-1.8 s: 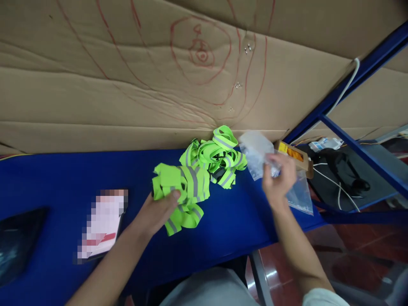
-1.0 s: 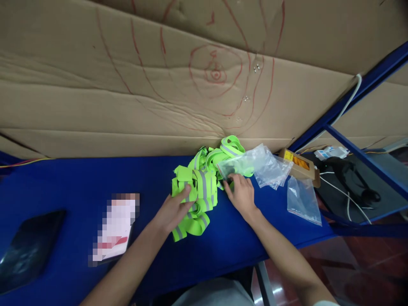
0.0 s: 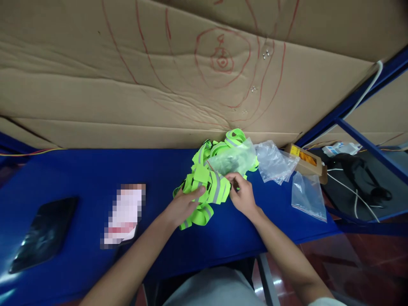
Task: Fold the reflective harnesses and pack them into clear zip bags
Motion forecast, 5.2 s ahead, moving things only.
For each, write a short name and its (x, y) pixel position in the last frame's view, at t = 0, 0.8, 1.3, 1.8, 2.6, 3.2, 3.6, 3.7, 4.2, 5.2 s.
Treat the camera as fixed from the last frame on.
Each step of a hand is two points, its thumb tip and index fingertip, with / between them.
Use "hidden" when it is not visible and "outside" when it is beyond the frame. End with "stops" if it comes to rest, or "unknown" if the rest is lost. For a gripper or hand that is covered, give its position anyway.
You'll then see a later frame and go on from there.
folded neon green reflective harness: (207, 181) (199, 180) (195, 178) (199, 179) (217, 196) (223, 198) (226, 207) (226, 207) (228, 198) (230, 225)
clear zip bag: (232, 160) (234, 165) (230, 166) (226, 173) (226, 172) (218, 180) (201, 187) (198, 188) (196, 186) (213, 228)
left hand: (205, 187)/(203, 186) (194, 186)/(201, 176) (196, 178)/(197, 173) (204, 180)/(201, 175) (215, 204)/(213, 184) (226, 213)/(242, 207) (221, 219)/(240, 202) (217, 216)/(234, 194) (227, 217)/(234, 184) (240, 242)/(242, 211)
right hand: (228, 186)/(224, 181) (226, 189)/(221, 187) (224, 189)/(219, 188) (215, 197)/(209, 195) (232, 201)/(229, 200) (230, 213)/(241, 196) (238, 213)/(245, 196) (235, 210)/(243, 196) (238, 196)/(242, 188) (245, 234)/(235, 219)

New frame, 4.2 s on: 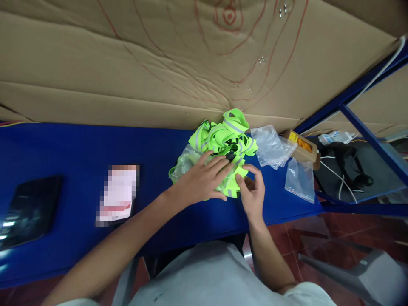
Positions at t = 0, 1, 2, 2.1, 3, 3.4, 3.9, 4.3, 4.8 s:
folded neon green reflective harness: (227, 179) (229, 204) (217, 196) (207, 189) (203, 188) (204, 188) (197, 189) (201, 186) (202, 186)
clear zip bag: (194, 167) (213, 207) (218, 192) (207, 186) (203, 185) (204, 185) (198, 185) (201, 183) (202, 183)
left hand: (225, 198)/(234, 167) (239, 219)/(240, 192) (233, 164)/(231, 156) (212, 150)/(218, 153) (201, 166)/(202, 154) (198, 161)/(205, 166) (193, 156)/(196, 168) (201, 164)/(204, 164) (196, 159)/(204, 160)
right hand: (238, 178)/(241, 170) (243, 212)/(234, 199) (243, 189)/(238, 170) (237, 189)/(234, 176) (222, 172)/(221, 169) (224, 167)/(224, 163) (224, 173)/(230, 175) stops

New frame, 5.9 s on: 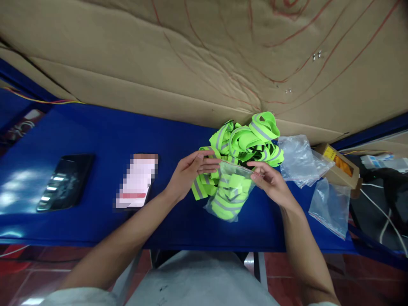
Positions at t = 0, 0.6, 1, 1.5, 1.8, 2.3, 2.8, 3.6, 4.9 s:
folded neon green reflective harness: (229, 196) (225, 204) (227, 208) (227, 206) (226, 207) (225, 210) (225, 212) (223, 214) (219, 221)
clear zip bag: (230, 192) (225, 200) (228, 204) (228, 203) (226, 204) (225, 207) (224, 209) (223, 212) (220, 218)
left hand: (208, 156)/(217, 157) (222, 176)/(220, 174) (225, 176)/(222, 181) (227, 178)/(224, 179) (227, 178)/(223, 179) (227, 180)/(225, 179) (226, 179)/(227, 181) (229, 186)/(226, 186) (221, 188)/(221, 190)
right hand: (248, 177)/(244, 168) (247, 185)/(244, 181) (248, 187)/(243, 186) (245, 186)/(242, 183) (240, 184)/(236, 179) (235, 182)/(233, 180) (237, 185)/(235, 184) (239, 189)/(239, 187) (232, 188)/(234, 190)

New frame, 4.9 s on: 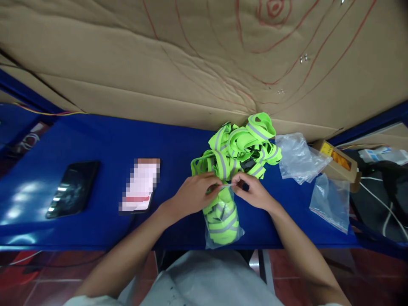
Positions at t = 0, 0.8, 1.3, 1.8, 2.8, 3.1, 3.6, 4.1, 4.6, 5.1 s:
folded neon green reflective harness: (222, 218) (226, 212) (230, 208) (234, 207) (237, 181) (154, 129) (120, 134) (112, 136) stops
clear zip bag: (222, 216) (226, 211) (230, 206) (233, 205) (239, 179) (155, 125) (121, 133) (111, 134) stops
neon green reflective harness with black buckle: (212, 166) (212, 166) (212, 166) (212, 166) (212, 166) (212, 166) (212, 166) (212, 166) (224, 174) (229, 187)
left hand: (222, 187)/(222, 189) (222, 183)/(222, 185) (224, 184)/(224, 185) (227, 182)/(227, 179) (233, 200)/(226, 162) (166, 142)/(149, 121) (124, 134)/(116, 123) (196, 176)/(188, 155) (223, 181)/(221, 155) (227, 197)/(227, 164)
right hand: (233, 187)/(235, 188) (238, 184)/(240, 185) (237, 182)/(241, 184) (241, 179)/(248, 178) (265, 164)/(258, 165) (276, 171)/(272, 168) (242, 197)/(237, 196) (232, 188)/(228, 188) (234, 184)/(231, 165) (248, 174)/(244, 160)

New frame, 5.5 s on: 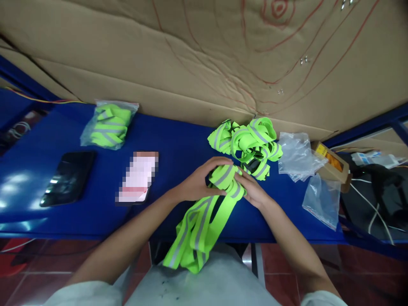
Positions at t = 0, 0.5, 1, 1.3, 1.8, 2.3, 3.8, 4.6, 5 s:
neon green reflective harness with black buckle: (209, 208) (215, 205) (215, 209) (215, 209) (218, 211) (220, 216) (215, 218) (231, 189) (237, 199)
left hand: (227, 194)/(231, 163) (220, 161)/(213, 157) (222, 163)/(224, 168) (228, 185)/(226, 153) (222, 183)/(231, 175) (221, 182)/(227, 174) unknown
right hand: (235, 170)/(227, 166) (230, 181)/(231, 165) (237, 178)/(232, 168) (240, 169)/(239, 169) (241, 171)/(242, 162) (239, 173)/(236, 162) (376, 159)/(369, 156) unknown

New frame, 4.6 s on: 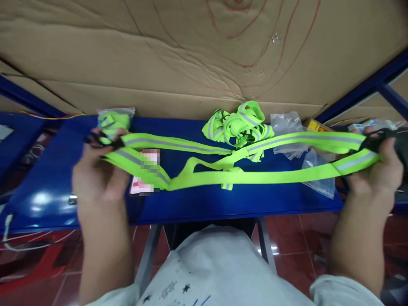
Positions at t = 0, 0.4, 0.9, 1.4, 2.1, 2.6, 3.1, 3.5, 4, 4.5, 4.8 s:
neon green reflective harness with black buckle: (224, 168) (226, 171) (222, 170) (219, 170) (219, 169) (230, 156) (226, 155) (223, 151) stops
left hand: (103, 144)/(93, 131) (103, 144)/(110, 135) (206, 157)/(224, 138) (206, 160)/(221, 140) (214, 160)/(231, 143) (240, 149)/(239, 74) (228, 120)/(229, 114) (230, 109)/(230, 110) (235, 112)/(230, 94) (233, 114)/(230, 102) (235, 119)/(230, 100)

